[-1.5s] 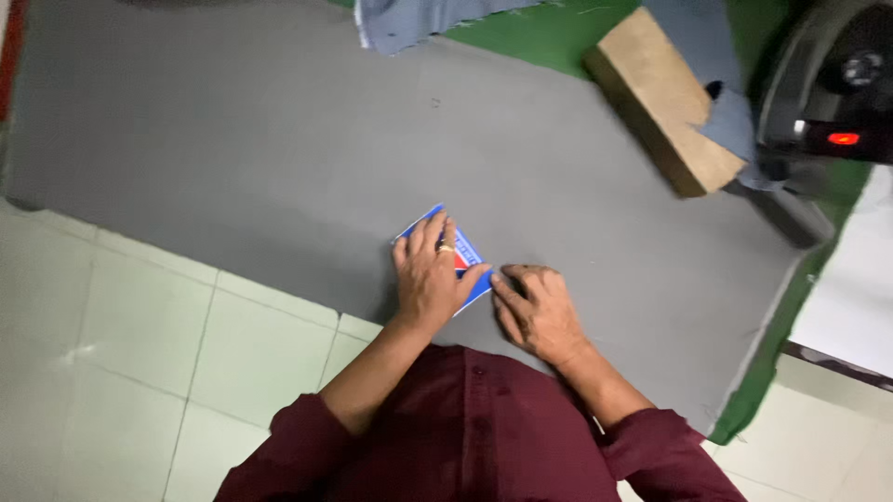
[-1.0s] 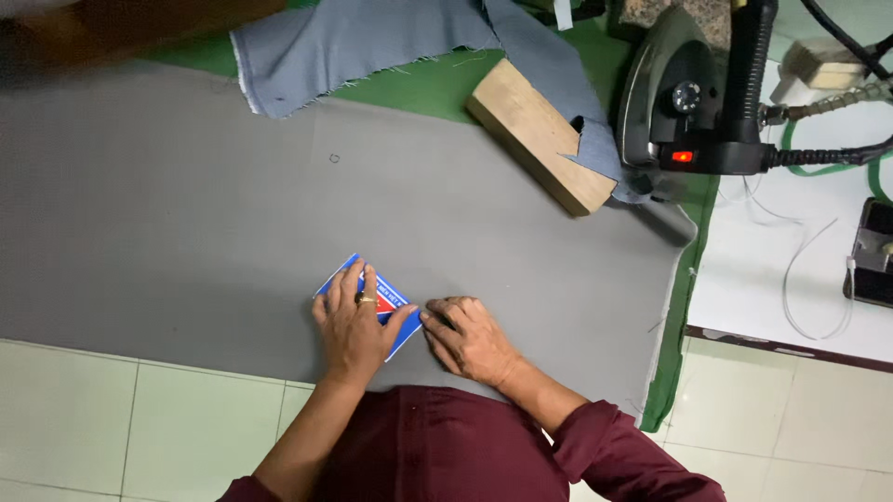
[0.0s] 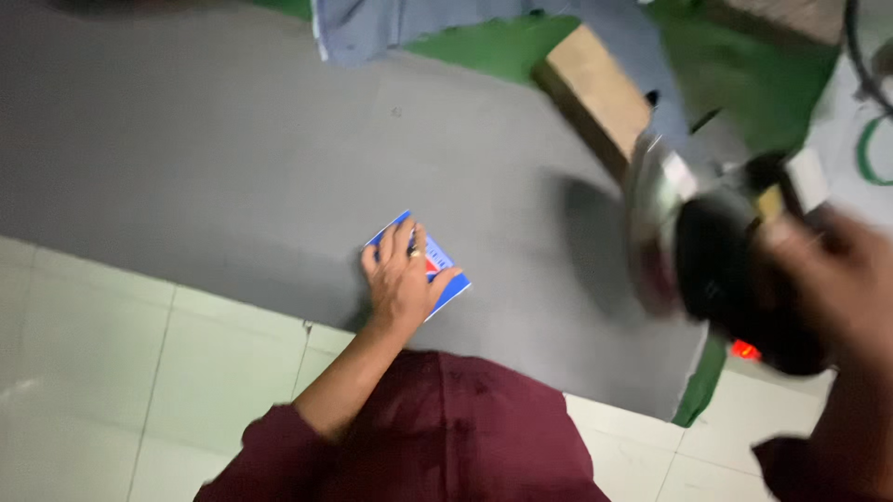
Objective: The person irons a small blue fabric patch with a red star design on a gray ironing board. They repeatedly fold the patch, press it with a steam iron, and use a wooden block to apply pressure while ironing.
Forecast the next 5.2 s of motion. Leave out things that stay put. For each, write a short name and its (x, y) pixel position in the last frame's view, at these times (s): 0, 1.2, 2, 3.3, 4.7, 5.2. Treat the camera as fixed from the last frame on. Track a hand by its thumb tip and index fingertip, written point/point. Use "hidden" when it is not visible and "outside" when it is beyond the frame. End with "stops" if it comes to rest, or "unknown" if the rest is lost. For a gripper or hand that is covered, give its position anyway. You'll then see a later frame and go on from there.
black and silver steam iron: (733, 251) (504, 298) (424, 223) (448, 242) (509, 310) (589, 354)
wooden block: (596, 100) (596, 100) (596, 100) (596, 100) (371, 178) (439, 258)
left hand: (458, 270)/(419, 228) (410, 242)/(423, 231) (344, 245)/(339, 205) (438, 93)/(455, 59) (368, 194)/(394, 181) (445, 276)/(459, 268)
right hand: (769, 227)/(777, 248) (458, 306)/(502, 298) (367, 210)/(421, 206) (374, 229)/(432, 225) (462, 326)/(507, 316) (557, 350)/(580, 345)

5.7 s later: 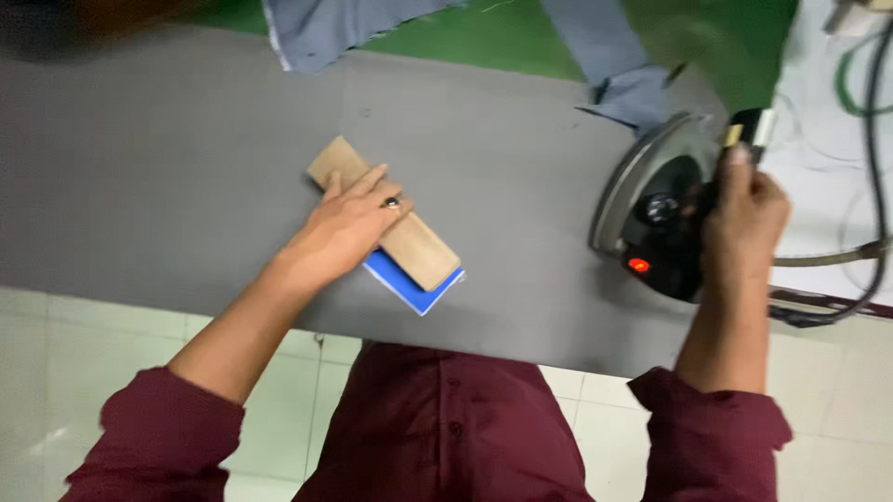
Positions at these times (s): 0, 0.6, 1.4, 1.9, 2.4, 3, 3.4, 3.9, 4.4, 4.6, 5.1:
blue fabric patch with red star: (412, 268) (412, 268) (413, 274) (443, 243) (431, 254) (432, 248) (441, 258) (443, 259) (442, 258) (446, 262) (451, 255)
wooden block: (384, 213) (307, 168) (267, 128) stops
left hand: (383, 224)/(406, 211) (302, 193)/(323, 155) (431, 254)/(432, 254) (432, 224)/(429, 217) (411, 244)/(407, 254) (412, 241)/(399, 230) (425, 251)/(411, 233) (428, 244)/(421, 233) (420, 258)/(419, 246) (420, 264)/(424, 247) (423, 262)/(424, 240)
right hand: (740, 150)/(715, 194) (623, 247)/(632, 235) (488, 314)/(496, 305) (486, 265)/(490, 253) (462, 255)/(472, 226) (460, 241)/(471, 210) (474, 250)/(484, 222) (460, 248)/(478, 217) (461, 262)/(475, 204) (472, 260)/(483, 231) (462, 266)/(466, 244)

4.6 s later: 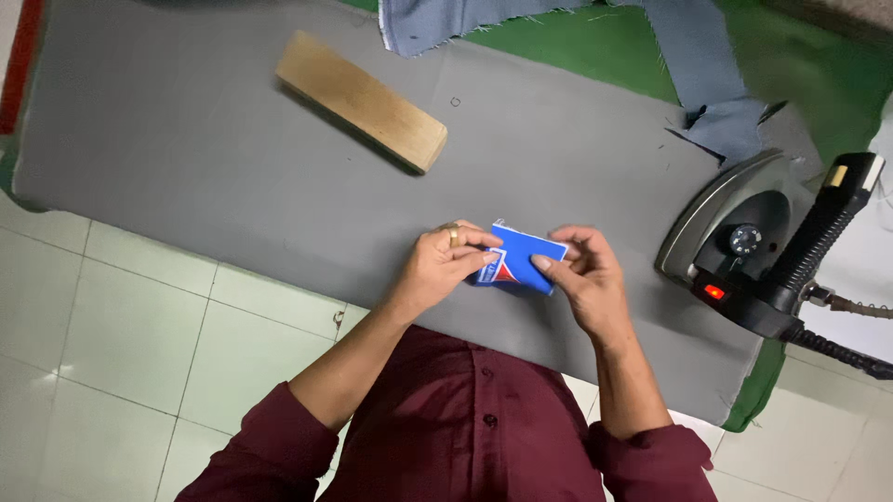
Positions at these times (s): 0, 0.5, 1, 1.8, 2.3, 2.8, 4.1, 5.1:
blue fabric patch with red star: (518, 259) (530, 253) (536, 261) (487, 295) (484, 284) stops
black and silver steam iron: (760, 241) (760, 241) (760, 241) (760, 241) (760, 241) (760, 241) (581, 313) (542, 262)
left hand: (493, 258)/(499, 242) (498, 255)/(503, 234) (510, 260)/(510, 249) (477, 269)/(479, 261) (488, 241)/(485, 237) (492, 240)/(480, 238) (487, 279)/(492, 265) (434, 240)/(437, 200)
right hand: (540, 262)/(556, 236) (539, 266)/(547, 244) (549, 262)/(554, 250) (521, 291)/(522, 290) (524, 274)/(534, 300) (814, 205)/(845, 208) (533, 322)/(577, 315) (494, 260)/(536, 249)

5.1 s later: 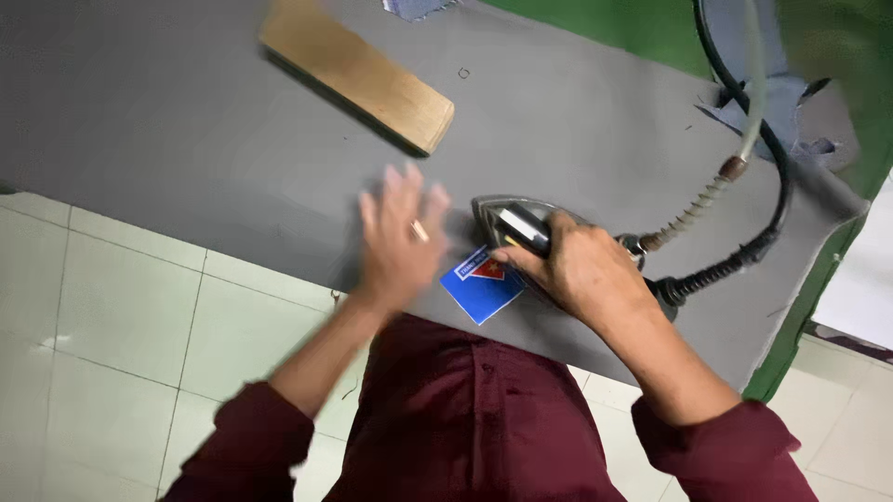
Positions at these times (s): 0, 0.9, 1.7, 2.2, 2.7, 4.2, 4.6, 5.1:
blue fabric patch with red star: (486, 276) (486, 276) (486, 276) (486, 276) (491, 276) (514, 260) (523, 265) (529, 276)
black and silver steam iron: (555, 254) (612, 311) (720, 306) stops
wooden block: (357, 75) (470, 183) (530, 258) (393, 60) stops
left hand: (437, 225)/(441, 182) (479, 215)/(510, 210) (522, 286)/(569, 274) (510, 190)/(515, 168) (503, 244)/(510, 239) (523, 262)/(540, 228) (540, 264)/(544, 243) (536, 266)/(536, 261)
right hand: (503, 252)/(549, 238) (565, 330)/(619, 320) (771, 263)/(808, 249) (584, 314)/(588, 310) (560, 315)/(563, 317) (542, 263)/(548, 248) (544, 267)/(554, 249) (548, 278)/(556, 260)

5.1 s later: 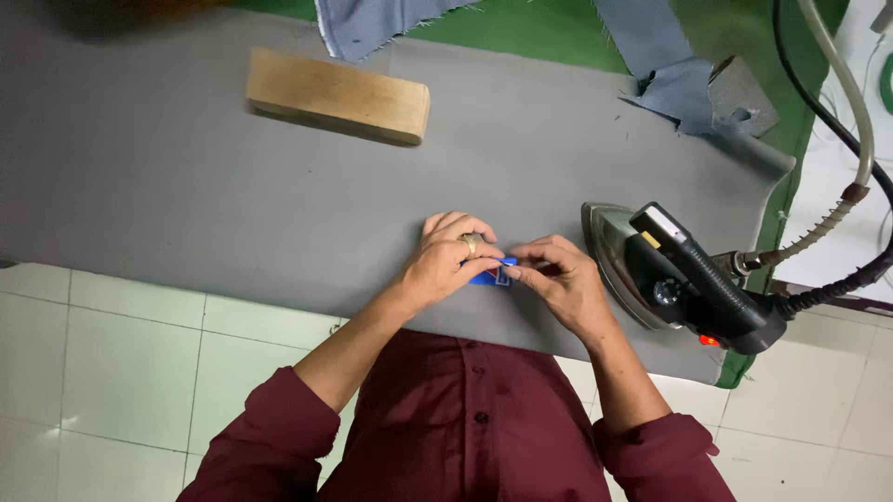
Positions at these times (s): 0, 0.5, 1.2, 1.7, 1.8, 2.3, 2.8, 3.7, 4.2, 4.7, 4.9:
blue fabric patch with red star: (490, 271) (483, 264) (451, 260) (450, 252) (449, 262) stops
black and silver steam iron: (671, 273) (671, 273) (671, 273) (671, 273) (671, 273) (615, 286) (548, 283) (545, 290) (611, 327) (708, 215) (724, 180)
wooden block: (338, 96) (338, 96) (338, 96) (338, 96) (338, 96) (338, 96) (338, 96) (382, 142) (473, 215) (498, 249) (509, 247)
left hand: (497, 262)/(497, 257) (482, 270)/(486, 244) (467, 232)/(459, 223) (476, 259)/(474, 260) (473, 260)/(476, 257) (466, 263)/(477, 252) (455, 237)/(476, 233) (407, 182)/(427, 144) (491, 255)/(507, 255) (512, 287)/(538, 281) (525, 281)/(552, 272)
right hand: (507, 269)/(512, 252) (513, 268)/(516, 260) (488, 269)/(486, 275) (517, 270)/(531, 282) (595, 264)/(611, 268) (585, 292)/(618, 276) (516, 295)/(557, 287) (503, 300)/(548, 288) (580, 349)/(619, 334) (776, 163)/(758, 207) (799, 123)/(782, 174)

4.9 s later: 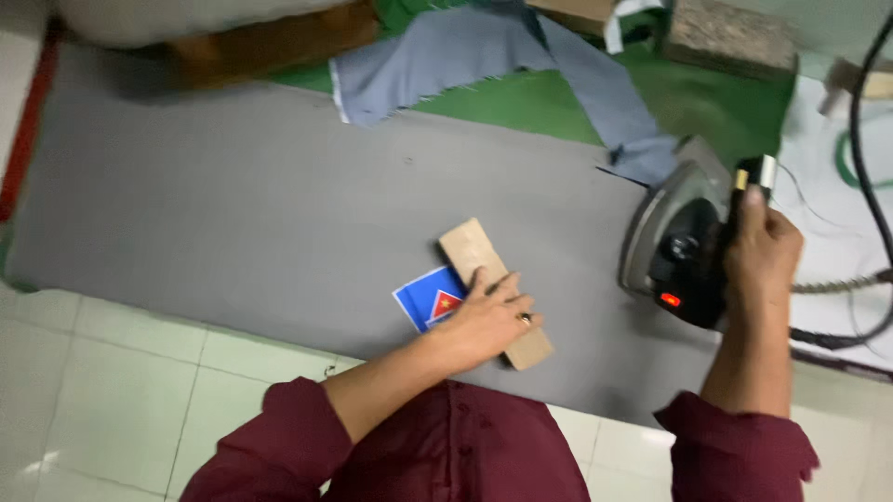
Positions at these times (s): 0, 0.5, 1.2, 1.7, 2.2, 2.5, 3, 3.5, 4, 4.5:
blue fabric patch with red star: (434, 303) (434, 303) (445, 297) (441, 301) (441, 298) (455, 316) (456, 323) (474, 320) (479, 309) (476, 308)
wooden block: (495, 293) (492, 191) (468, 155) stops
left hand: (510, 326)/(536, 318) (486, 229)/(503, 221) (438, 313)/(431, 317) (440, 309)/(433, 314) (431, 301)/(426, 292) (437, 305)/(438, 300) (454, 319)/(456, 307) (454, 326)/(452, 289) (455, 318)/(456, 300) (454, 312)/(461, 295)
right hand: (752, 193)/(741, 237) (652, 241)/(683, 214) (498, 288)/(501, 281) (469, 298)/(478, 296) (460, 309)/(468, 308) (486, 326)/(493, 327) (469, 318)/(464, 279) (493, 326)/(496, 291) (487, 324)/(486, 304) (489, 314)/(491, 303)

